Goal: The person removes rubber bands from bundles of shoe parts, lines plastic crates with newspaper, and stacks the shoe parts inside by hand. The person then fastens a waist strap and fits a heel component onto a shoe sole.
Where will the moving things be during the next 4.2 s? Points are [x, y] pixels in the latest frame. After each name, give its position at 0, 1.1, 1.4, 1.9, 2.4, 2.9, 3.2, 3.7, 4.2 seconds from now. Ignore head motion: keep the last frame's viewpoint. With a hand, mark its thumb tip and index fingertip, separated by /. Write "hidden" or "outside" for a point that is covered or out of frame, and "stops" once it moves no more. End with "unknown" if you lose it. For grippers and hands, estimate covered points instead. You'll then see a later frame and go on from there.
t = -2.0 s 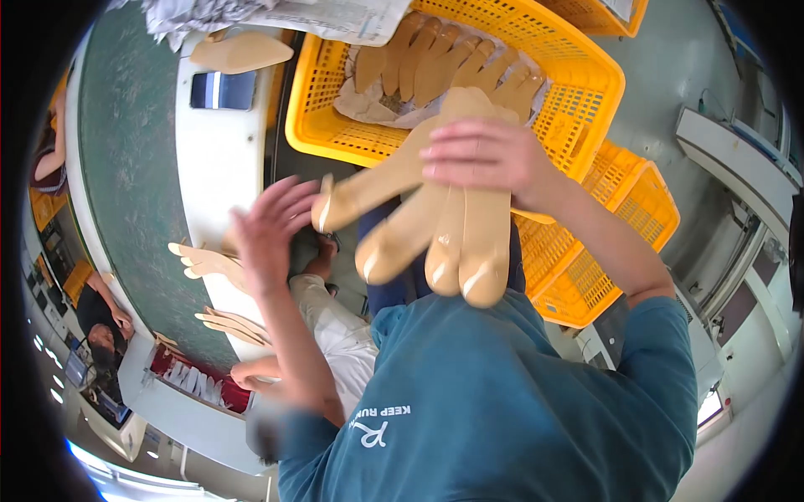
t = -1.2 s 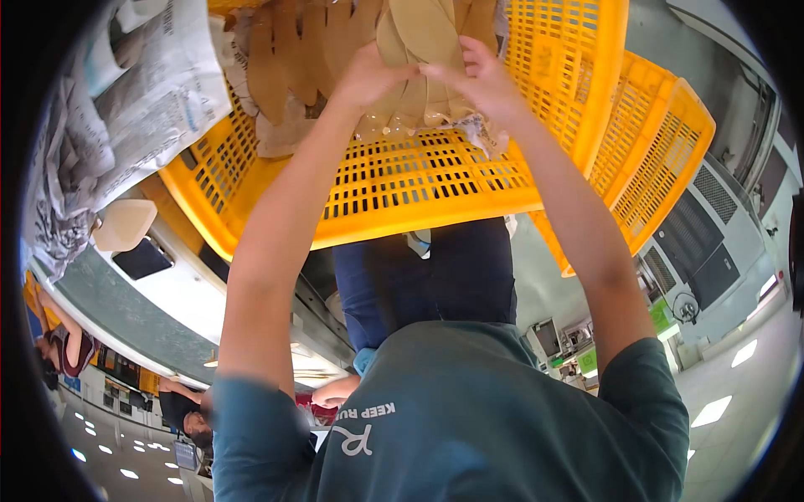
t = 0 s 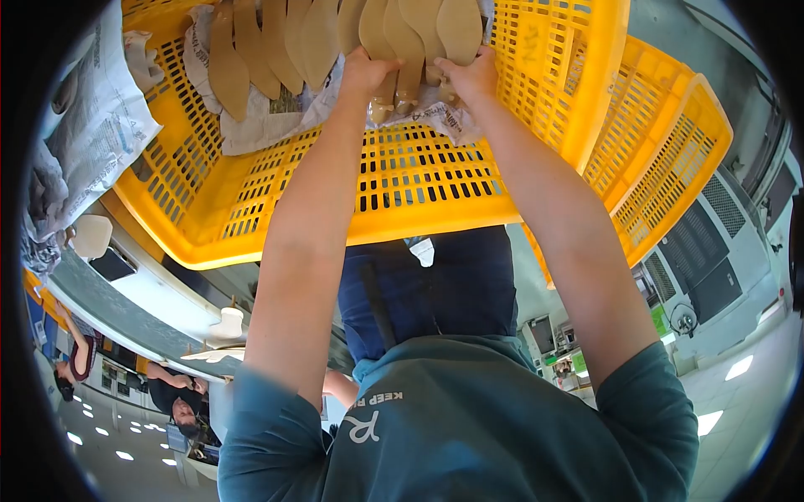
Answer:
bunch of tan shoe soles: [412, 44] [424, 39] [420, 43] [435, 18] stops
single tan shoe sole: [227, 326] [227, 326] [227, 326] [227, 326] [227, 326] [217, 348] [252, 191] [369, 54] hidden
bunch of tan shoe soles: [216, 354] [216, 354] [216, 354] [216, 354] [216, 354] [231, 351] [196, 382] [123, 270] [260, 96]
left hand: [404, 61]/[391, 48] [405, 60]/[392, 53] [365, 55]/[345, 50] [227, 333]/[221, 321] [228, 360]/[230, 371] [229, 344]/[226, 350] [212, 386]/[198, 367] [150, 309]/[148, 254] [255, 53]/[267, 28]
right hand: [438, 62]/[475, 51] [461, 74]/[472, 60] [461, 86]/[480, 70] [424, 110]/[425, 92] [249, 239]/[247, 221] [228, 351]/[216, 348] [293, 267]/[285, 231] [356, 95]/[357, 87] [315, 60]/[311, 65]

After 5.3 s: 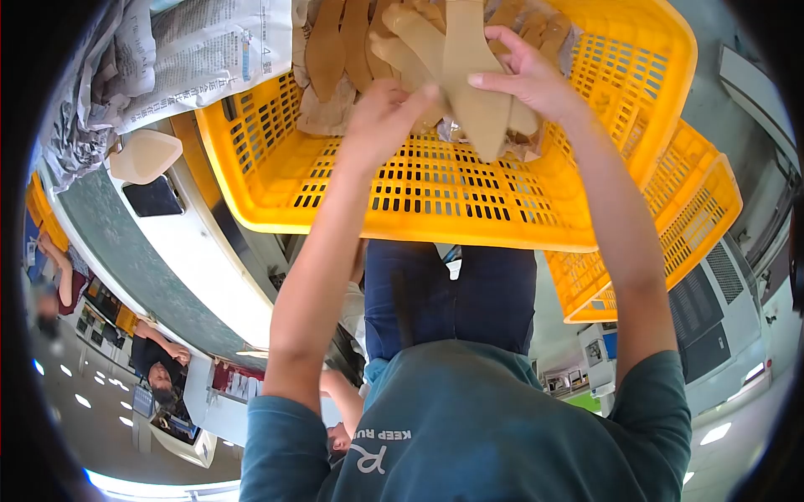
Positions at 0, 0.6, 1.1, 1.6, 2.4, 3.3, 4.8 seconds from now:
bunch of tan shoe soles: [462, 73] [413, 75] [378, 62] [391, 71] [365, 66] [371, 70] [371, 70]
bunch of tan shoe soles: [258, 354] [258, 354] [258, 354] [258, 354] [258, 354] [258, 354] [279, 352]
left hand: [430, 95]/[405, 86] [423, 92]/[413, 64] [383, 78]/[369, 62] [386, 81]/[377, 72] [332, 74]/[332, 64] [310, 211]/[309, 190] [257, 347]/[265, 346]
right hand: [471, 79]/[470, 40] outside [405, 85]/[410, 72] [424, 91]/[428, 82] [385, 85]/[390, 78] [347, 118]/[344, 112] [319, 155]/[327, 149]

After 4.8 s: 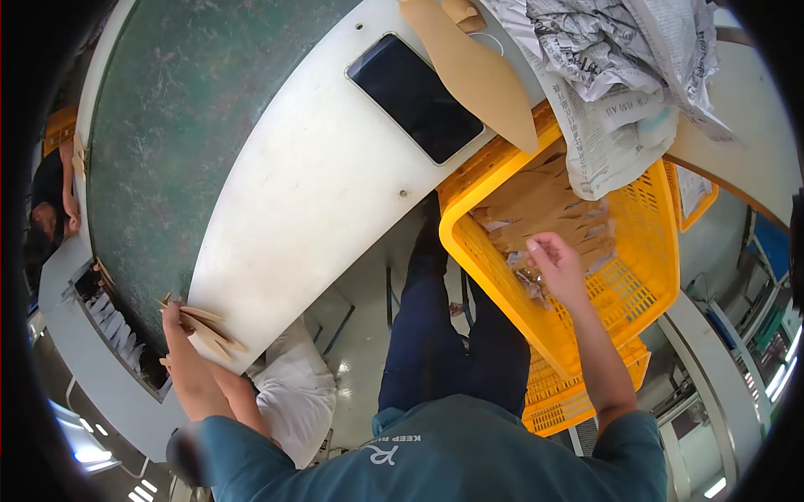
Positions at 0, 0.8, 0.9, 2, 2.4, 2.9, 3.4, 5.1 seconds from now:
bunch of tan shoe soles: [205, 329] [202, 335] [200, 333] [210, 332] [209, 322] [478, 336] [604, 318] [505, 293]
left hand: [179, 303]/[187, 308] [192, 319]/[189, 318] [191, 321]/[176, 323] [193, 305]/[193, 308] [199, 292]/[192, 284] [549, 370]/[544, 261] [595, 291]/[591, 271] [531, 272]/[515, 249]
right hand: [532, 245]/[529, 243] [516, 249]/[515, 246] [519, 252]/[518, 249] [512, 245]/[510, 243] [525, 259]/[522, 255] [546, 379]/[544, 315] [602, 308]/[598, 295] [534, 163]/[541, 151]

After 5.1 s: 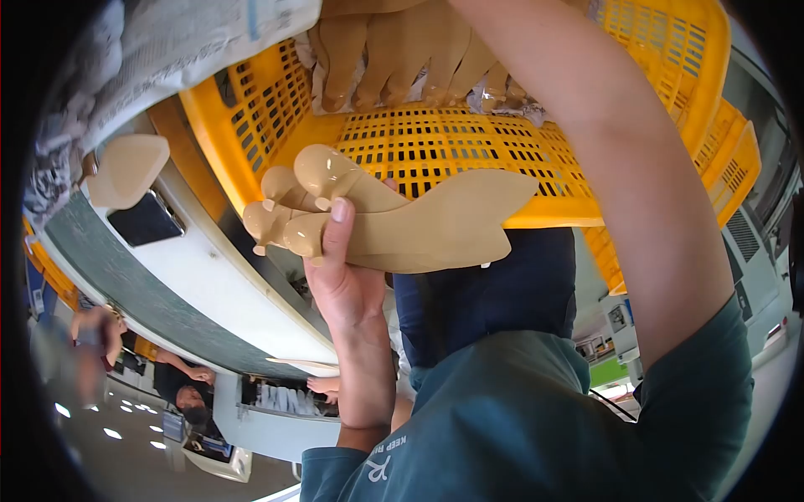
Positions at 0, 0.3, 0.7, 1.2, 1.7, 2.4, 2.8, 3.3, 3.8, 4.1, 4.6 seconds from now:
bunch of tan shoe soles: [383, 223] [383, 177] [369, 116] [365, 105] [364, 105] [370, 114] [375, 113] [391, 142] [526, 38] [531, 24] [403, 25]
left hand: [339, 202]/[331, 172] [361, 117]/[336, 91] [391, 90]/[353, 61] [380, 70]/[362, 61] [370, 64]/[353, 64] [360, 76]/[355, 69] [357, 72]/[351, 68] [340, 110]/[362, 98] [502, 17]/outside [263, 201]/[244, 193] [246, 296]/[244, 295]
right hand: [364, 5]/outside outside [428, 83]/[411, 56] [416, 21]/[409, 22] [411, 3]/outside [401, 17]/[395, 2] [381, 77]/[382, 63] [386, 59]/[383, 45] [551, 14]/[537, 10] [567, 16]/[559, 10] [556, 10]/[543, 21]

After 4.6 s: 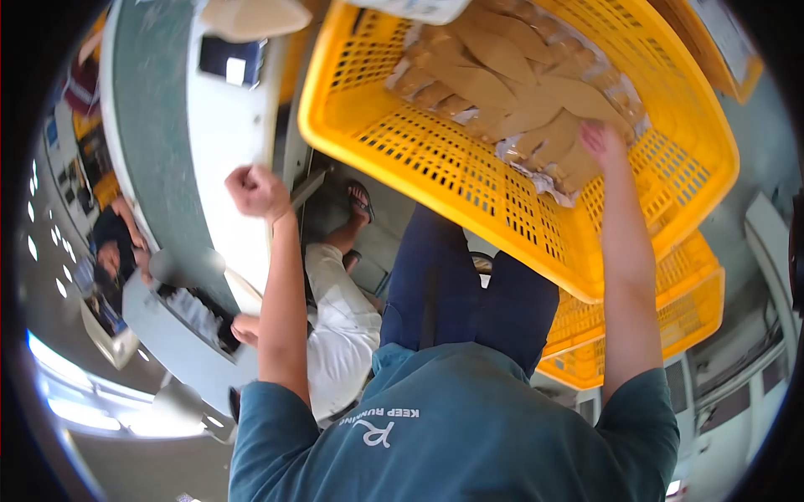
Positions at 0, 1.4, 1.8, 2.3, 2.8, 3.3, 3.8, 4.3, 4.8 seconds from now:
single tan shoe sole: [244, 292] [203, 298] [511, 276] [589, 123] [582, 119] hidden hidden hidden hidden
left hand: [252, 171]/[251, 169] [215, 290]/[206, 274] [257, 204]/[223, 172] [238, 123]/[219, 127] [232, 131]/[208, 135] [183, 187]/[172, 177] [164, 500]/outside [269, 375]/[273, 365] [220, 373]/[219, 365]
right hand: [606, 118]/[591, 121] [295, 315]/[300, 291] [561, 245]/[558, 225] [594, 133]/[594, 129] [563, 201]/[557, 197] [371, 459]/[373, 457] unknown

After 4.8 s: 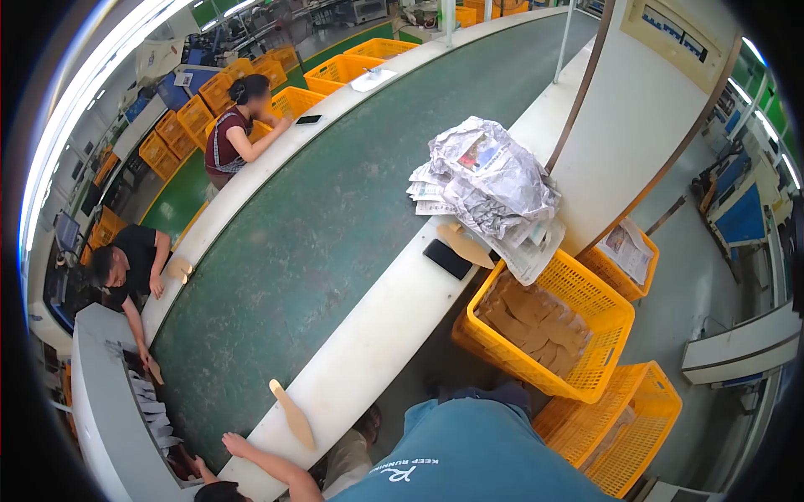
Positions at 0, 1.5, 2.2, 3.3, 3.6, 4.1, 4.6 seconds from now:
left hand: [307, 447]/[301, 442] [492, 381]/[500, 376] [464, 348]/[472, 343] [438, 371]/[437, 368] [418, 374]/[418, 366] [506, 388]/[515, 376] [542, 403]/[535, 400]
right hand: [527, 459]/[534, 450] [523, 386]/[519, 383] [483, 401]/[491, 390] [474, 420]/[478, 408] [517, 407]/[514, 395] [554, 450]/[548, 438] [556, 438]/[552, 438]

